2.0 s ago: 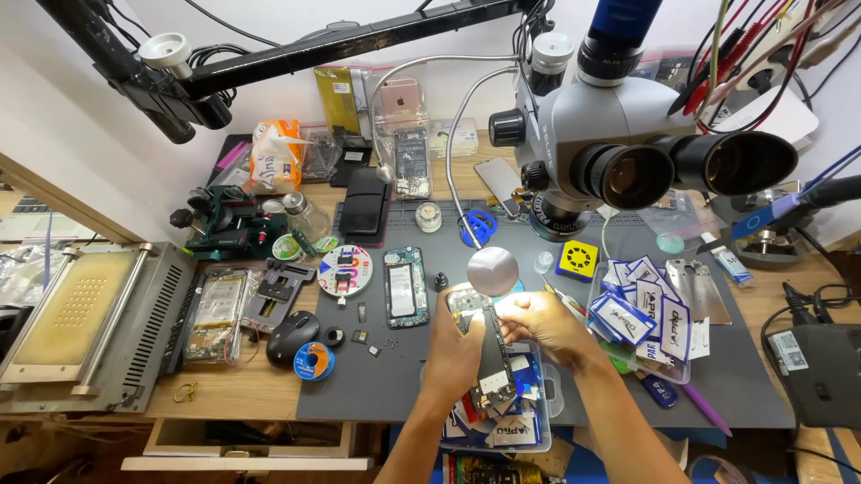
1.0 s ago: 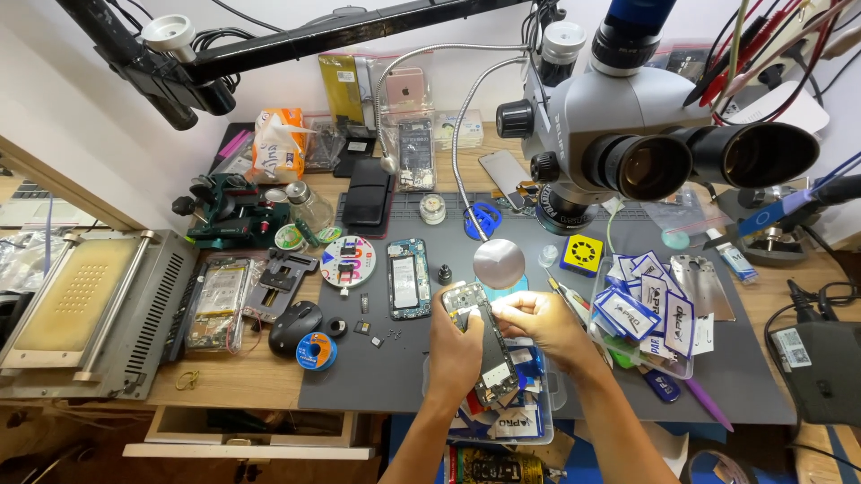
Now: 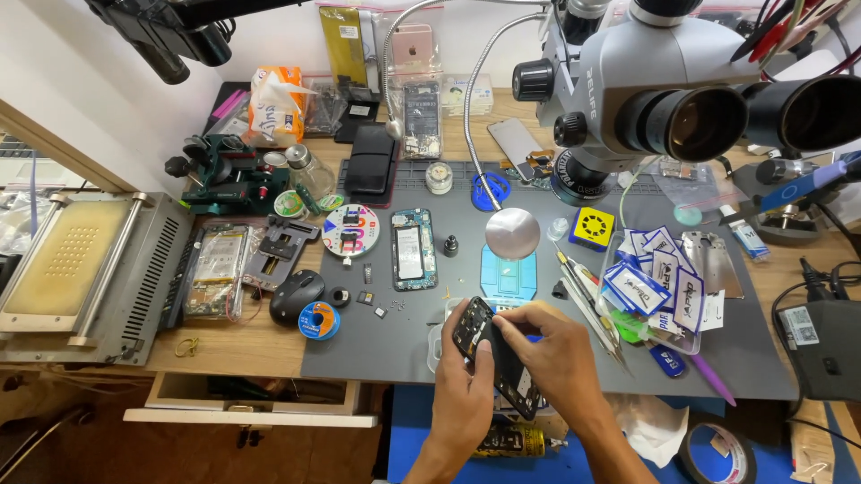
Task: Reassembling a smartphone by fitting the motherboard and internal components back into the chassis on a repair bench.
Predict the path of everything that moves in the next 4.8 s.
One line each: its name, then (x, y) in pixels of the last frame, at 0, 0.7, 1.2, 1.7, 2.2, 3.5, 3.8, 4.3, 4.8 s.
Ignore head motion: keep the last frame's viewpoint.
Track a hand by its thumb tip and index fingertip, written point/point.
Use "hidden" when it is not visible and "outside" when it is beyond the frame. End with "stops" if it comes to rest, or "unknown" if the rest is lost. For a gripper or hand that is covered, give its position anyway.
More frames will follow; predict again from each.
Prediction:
black smartphone chassis frame: (500, 356) (502, 361) (501, 360) (499, 357) (492, 353) (486, 368) (501, 341) (494, 348) (437, 335)
left hand: (482, 342)/(467, 301) (475, 339)/(463, 303) (478, 342)/(465, 303) (473, 338)/(461, 302) (465, 332)/(452, 299) (473, 328)/(473, 332) (475, 319)/(485, 299) (481, 337)/(474, 306) (414, 336)/(415, 312)
right hand: (498, 325)/(497, 320) (500, 314)/(493, 324) (500, 320)/(495, 326) (496, 316)/(488, 318) (506, 329)/(497, 317) (502, 349)/(492, 338) (520, 323)/(509, 314) (507, 327)/(496, 327) (567, 358)/(579, 333)

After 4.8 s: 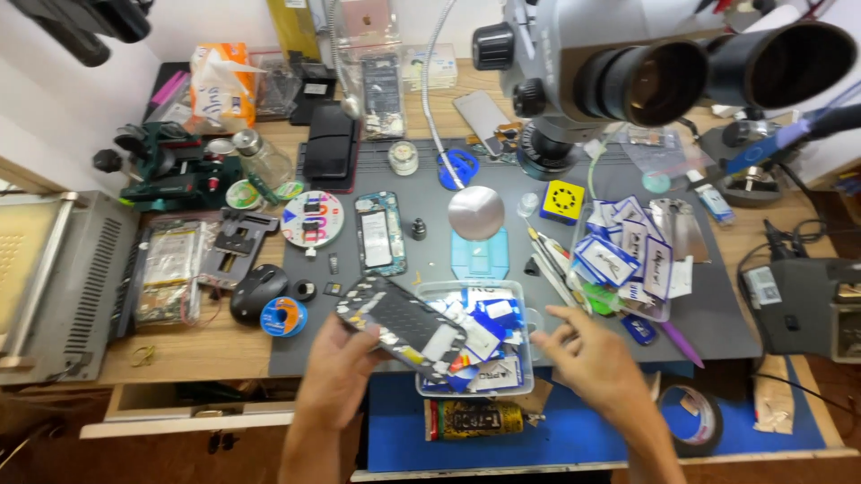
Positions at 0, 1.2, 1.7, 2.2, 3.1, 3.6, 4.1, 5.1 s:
black smartphone chassis frame: (402, 324) (433, 334) (617, 396) (535, 367) (410, 346) (410, 348) (467, 344) (512, 334)
clear plastic box of blue, white and red parts packets: (474, 337) (701, 457) (686, 410) (705, 405) stops
left hand: (377, 327)/(379, 302) (412, 334)/(411, 304) (598, 378)/(596, 361) (519, 365)/(509, 331) (393, 354)/(380, 328) (395, 356)/(385, 332) (447, 348)/(426, 322) (489, 331)/(471, 301)
right hand: (535, 337)/(547, 310) (774, 466)/(762, 452) (758, 409)/(739, 401) (723, 391)/(720, 375) (442, 289)/(446, 284) (435, 282)/(445, 282) (515, 289)/(503, 276) (521, 313)/(510, 308)

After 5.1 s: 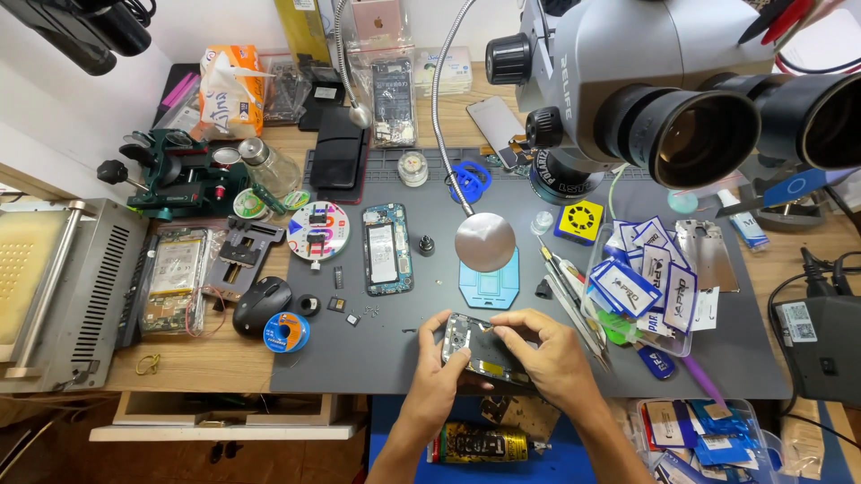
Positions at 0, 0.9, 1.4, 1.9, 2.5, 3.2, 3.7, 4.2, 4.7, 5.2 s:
black smartphone chassis frame: (490, 351) (486, 359) (481, 353) (482, 357) (483, 362) (483, 362) (483, 363) (483, 368) stops
left hand: (466, 347)/(452, 313) (469, 340)/(475, 332) (455, 336)/(455, 304) (456, 337)/(461, 313) (464, 335)/(464, 323) (460, 334)/(468, 324) (462, 335)/(468, 325) (465, 342)/(467, 335) stops
right hand: (499, 330)/(489, 324) (495, 339)/(496, 341) (486, 324)/(487, 327) (488, 328)/(489, 330) (487, 334)/(488, 334) (488, 334)/(489, 336) (487, 336)/(490, 338) (487, 345)/(490, 341) stops

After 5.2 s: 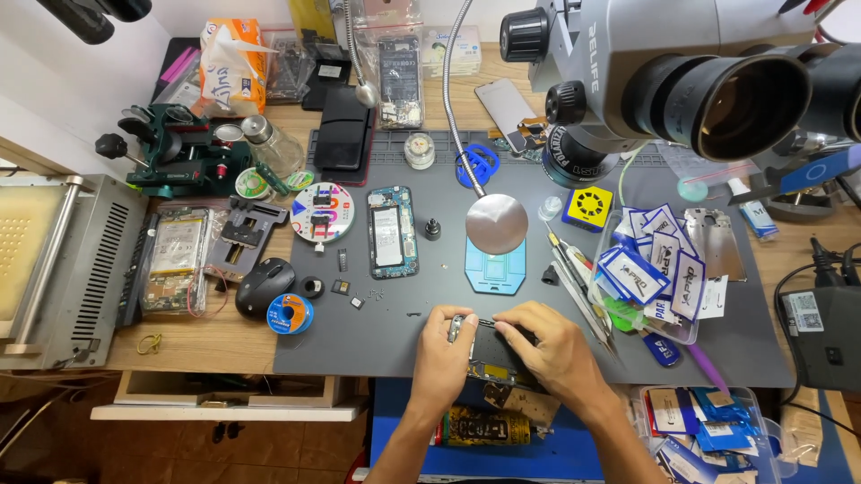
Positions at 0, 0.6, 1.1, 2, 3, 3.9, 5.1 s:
black smartphone chassis frame: (492, 354) (491, 357) (490, 354) (488, 353) (492, 358) (488, 350) (500, 324)
left hand: (472, 317)/(474, 317) (474, 320)/(473, 320) (476, 329)/(477, 320) (473, 325)/(473, 321) (474, 326)/(473, 324) (477, 340)/(472, 335) (473, 305)/(476, 272)
right hand: (500, 328)/(494, 324) (496, 324)/(488, 329) (495, 327)/(490, 330) (490, 327)/(487, 330) (487, 330)/(484, 330) (492, 341)/(498, 341) (511, 332)/(509, 310)

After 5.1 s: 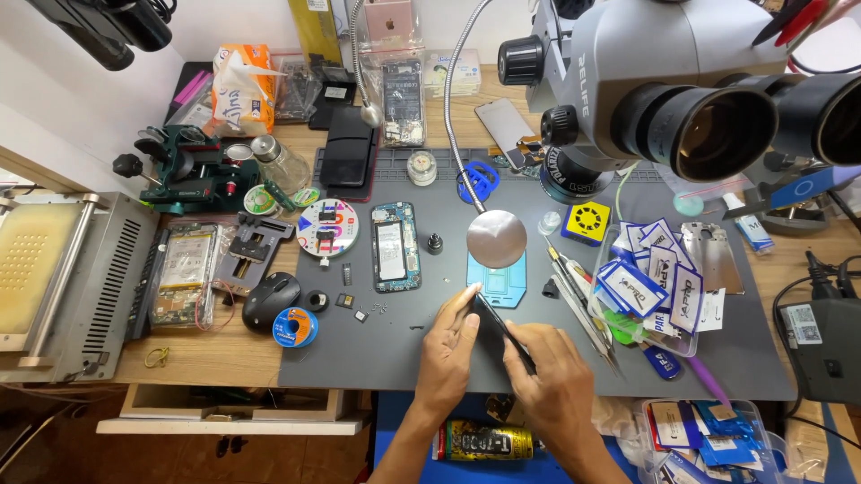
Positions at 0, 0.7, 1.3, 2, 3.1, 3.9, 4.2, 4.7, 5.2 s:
black smartphone chassis frame: (500, 336) (504, 336) (487, 342) (486, 343) (485, 345) (486, 345) (486, 346) (495, 372) (493, 372)
left hand: (474, 318)/(477, 286) (495, 317)/(483, 288) (454, 319)/(446, 283) (454, 319)/(444, 282) (454, 321)/(441, 282) (454, 321)/(446, 282) (454, 322)/(453, 288) (478, 326)/(477, 338) (472, 335)/(478, 336)
right hand: (511, 344)/(509, 323) (512, 344)/(511, 325) (503, 322)/(500, 304) (502, 324)/(501, 305) (501, 328)/(499, 307) (501, 328)/(500, 309) (501, 330)/(498, 310) (500, 352)/(492, 338) (495, 351)/(487, 338)

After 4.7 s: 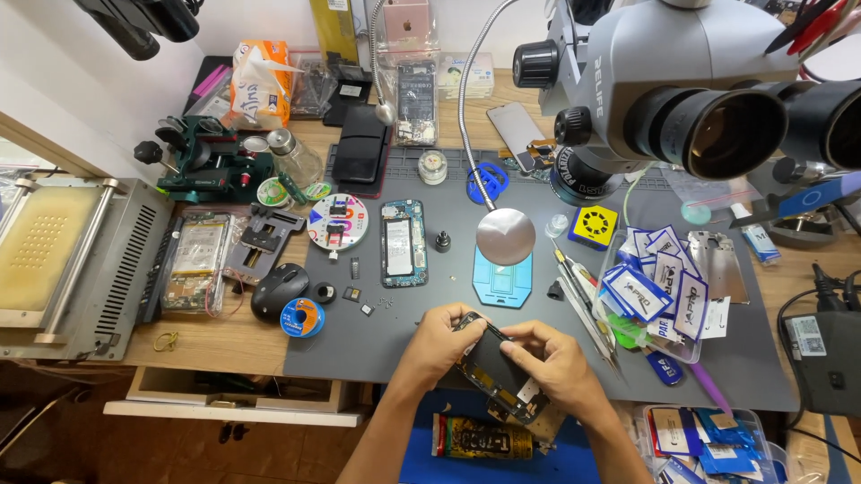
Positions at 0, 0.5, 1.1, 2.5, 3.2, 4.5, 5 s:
black smartphone chassis frame: (499, 367) (497, 367) (495, 362) (494, 361) (465, 337) (472, 329) (471, 338)
left hand: (485, 321)/(483, 333) (479, 329)/(483, 331) (481, 326)/(483, 330) (482, 317)/(488, 304) (417, 279)/(476, 284) (409, 282)/(472, 270) (479, 310)/(478, 275)
right hand: (505, 348)/(497, 334) (500, 346)/(493, 334) (499, 333)/(495, 342) (503, 337)/(494, 323) (487, 333)/(490, 322) (494, 334)/(494, 322) (507, 311)/(493, 266)

